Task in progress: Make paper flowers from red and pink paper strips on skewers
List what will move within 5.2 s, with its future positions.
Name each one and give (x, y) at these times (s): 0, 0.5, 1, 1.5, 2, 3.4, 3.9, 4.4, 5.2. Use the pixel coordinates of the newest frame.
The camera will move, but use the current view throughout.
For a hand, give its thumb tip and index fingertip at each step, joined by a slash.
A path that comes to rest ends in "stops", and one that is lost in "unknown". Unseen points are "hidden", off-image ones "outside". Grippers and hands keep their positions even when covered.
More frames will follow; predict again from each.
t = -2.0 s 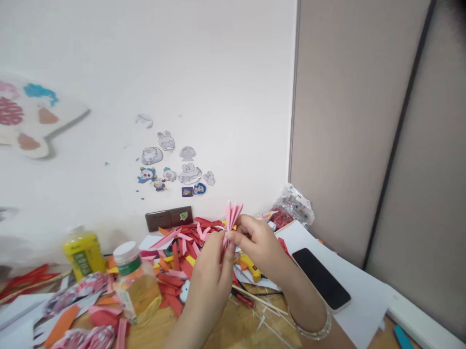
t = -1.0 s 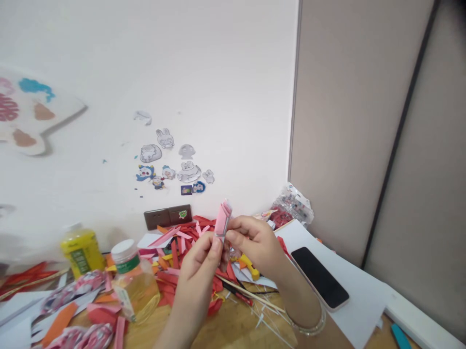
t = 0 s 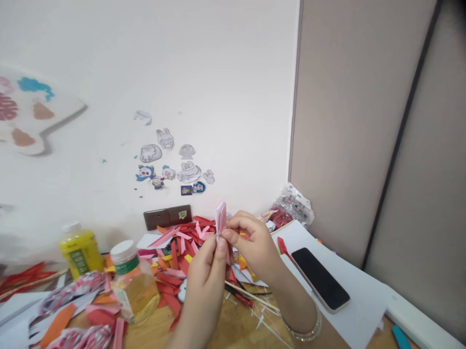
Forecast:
pink folded paper flower: (221, 233) (222, 230) (229, 232) (218, 231) (227, 235) (222, 242) (224, 242) (223, 241) (220, 237)
left hand: (230, 236)/(225, 261) (226, 239)/(223, 256) (233, 250)/(232, 238) (230, 239)/(222, 244) (230, 253)/(230, 245) (212, 244)/(219, 232) (218, 246)/(224, 238) (210, 248)/(222, 245) (213, 239)/(217, 249)
right hand: (223, 230)/(227, 240) (224, 231)/(223, 214) (233, 225)/(231, 204) (223, 243)/(224, 217) (232, 254)/(229, 219) (227, 248)/(226, 240) (229, 246)/(229, 245) (230, 247)/(226, 239) (229, 237)/(226, 238)

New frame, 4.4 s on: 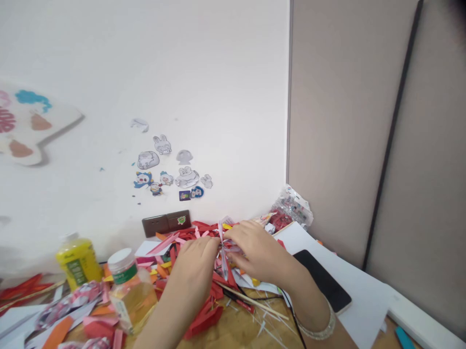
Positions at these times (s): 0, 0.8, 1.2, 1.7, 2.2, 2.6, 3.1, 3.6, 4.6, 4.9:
pink folded paper flower: (222, 246) (219, 242) (219, 244) (219, 245) (223, 250) (221, 248) (219, 248) (218, 253) (222, 245) (211, 246)
left hand: (209, 253)/(222, 250) (212, 245)/(217, 254) (206, 251)/(212, 261) (207, 251)/(213, 259) (213, 254)/(221, 262) (204, 259)/(215, 266) (200, 262)/(216, 263) (212, 258)/(211, 263) (205, 257)/(204, 259) (209, 250)/(204, 226)
right hand: (229, 252)/(225, 244) (228, 242)/(225, 243) (227, 246)/(224, 247) (227, 246)/(220, 248) (229, 252)/(223, 253) (227, 250)/(223, 247) (228, 250)/(221, 253) (225, 254)/(222, 260) (233, 243)/(230, 245) (223, 250)/(220, 258)

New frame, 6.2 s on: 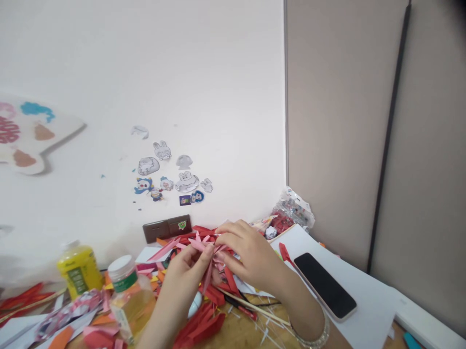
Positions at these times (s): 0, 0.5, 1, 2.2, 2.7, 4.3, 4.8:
pink folded paper flower: (212, 253) (213, 259) (213, 259) (210, 256) (211, 255) (232, 237) (230, 240)
left hand: (220, 243)/(214, 261) (223, 244)/(221, 257) (219, 242)/(212, 257) (211, 241)/(205, 253) (217, 248)/(207, 262) unknown
right hand: (218, 254)/(214, 250) (213, 264)/(220, 258) (211, 260)/(216, 256) (201, 289)/(200, 247) (232, 267)/(203, 249) (241, 232)/(235, 235) (238, 235)/(232, 237)

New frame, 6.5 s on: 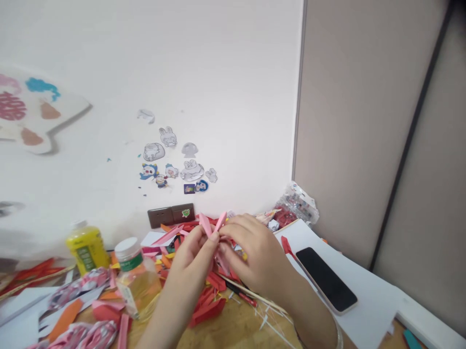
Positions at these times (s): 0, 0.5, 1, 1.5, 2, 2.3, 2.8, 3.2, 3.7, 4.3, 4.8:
pink folded paper flower: (216, 238) (215, 240) (217, 239) (219, 238) (217, 241) (225, 239) (239, 236) (232, 243) stops
left hand: (225, 232)/(223, 235) (223, 227)/(220, 239) (226, 229)/(221, 239) (228, 228)/(223, 238) (224, 232)/(225, 226) (231, 235)/(227, 240) (235, 252)/(229, 235) (236, 257)/(233, 236) (227, 248)/(229, 241) (226, 245)/(227, 246) (225, 246)/(227, 248)
right hand: (224, 244)/(214, 245) (225, 241)/(219, 252) (226, 246)/(229, 263) (225, 248)/(227, 262) (228, 236)/(221, 224) (233, 232)/(226, 214) (244, 219)/(235, 211) (238, 221)/(233, 221) (235, 227)/(231, 230) (239, 243)/(228, 233) (234, 242)/(234, 242)

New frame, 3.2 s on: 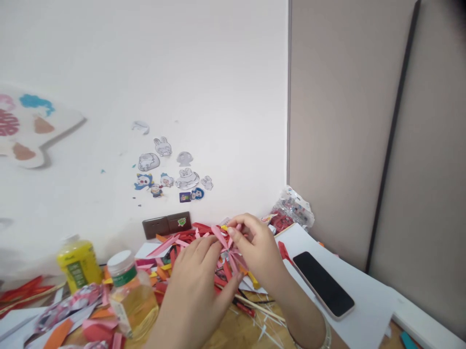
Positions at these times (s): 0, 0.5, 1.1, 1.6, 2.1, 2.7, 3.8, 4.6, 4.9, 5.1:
pink folded paper flower: (226, 252) (225, 249) (225, 251) (225, 251) (228, 249) (229, 247) (224, 247) (221, 250) (217, 252) (251, 336)
left hand: (231, 267)/(228, 245) (221, 257)/(224, 250) (220, 255)/(222, 255) (219, 255)/(222, 258) (221, 255)/(224, 253) (214, 258)/(215, 249) (226, 247)/(226, 251) (226, 250)/(227, 251) (222, 246)/(221, 245) (222, 249)/(223, 254)
right hand: (231, 230)/(227, 230) (229, 236)/(224, 239) (234, 252)/(222, 242) (228, 251)/(228, 251) (229, 249)/(229, 251) (232, 252)/(232, 244) (231, 247)/(229, 219) (227, 243)/(220, 246) (230, 247)/(219, 241) (229, 251)/(219, 251)

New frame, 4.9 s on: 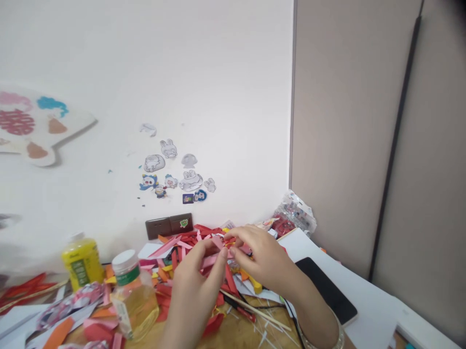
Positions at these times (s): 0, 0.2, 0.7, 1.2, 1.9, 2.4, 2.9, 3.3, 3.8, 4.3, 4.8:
pink folded paper flower: (221, 254) (254, 339) outside outside (219, 259) (223, 242) (223, 247) (225, 249) (230, 259) (226, 262) (224, 263)
left hand: (226, 248)/(225, 247) (226, 250)/(227, 256) (267, 315)/(264, 296) outside/(246, 348) (218, 256)/(219, 252) (216, 245)/(214, 235) (214, 250)/(218, 246) (217, 254)/(222, 256) (226, 253)/(228, 254) (224, 257)/(223, 259) (222, 256)/(218, 262)
right hand: (234, 249)/(223, 242) (232, 253)/(222, 253) (242, 242)/(238, 245) (244, 239)/(243, 246) (226, 255)/(214, 255) (222, 248)/(218, 240) (226, 244)/(222, 247) (229, 255)/(225, 259) (226, 254)/(233, 258) (224, 250)/(229, 255) (225, 253)/(225, 254)

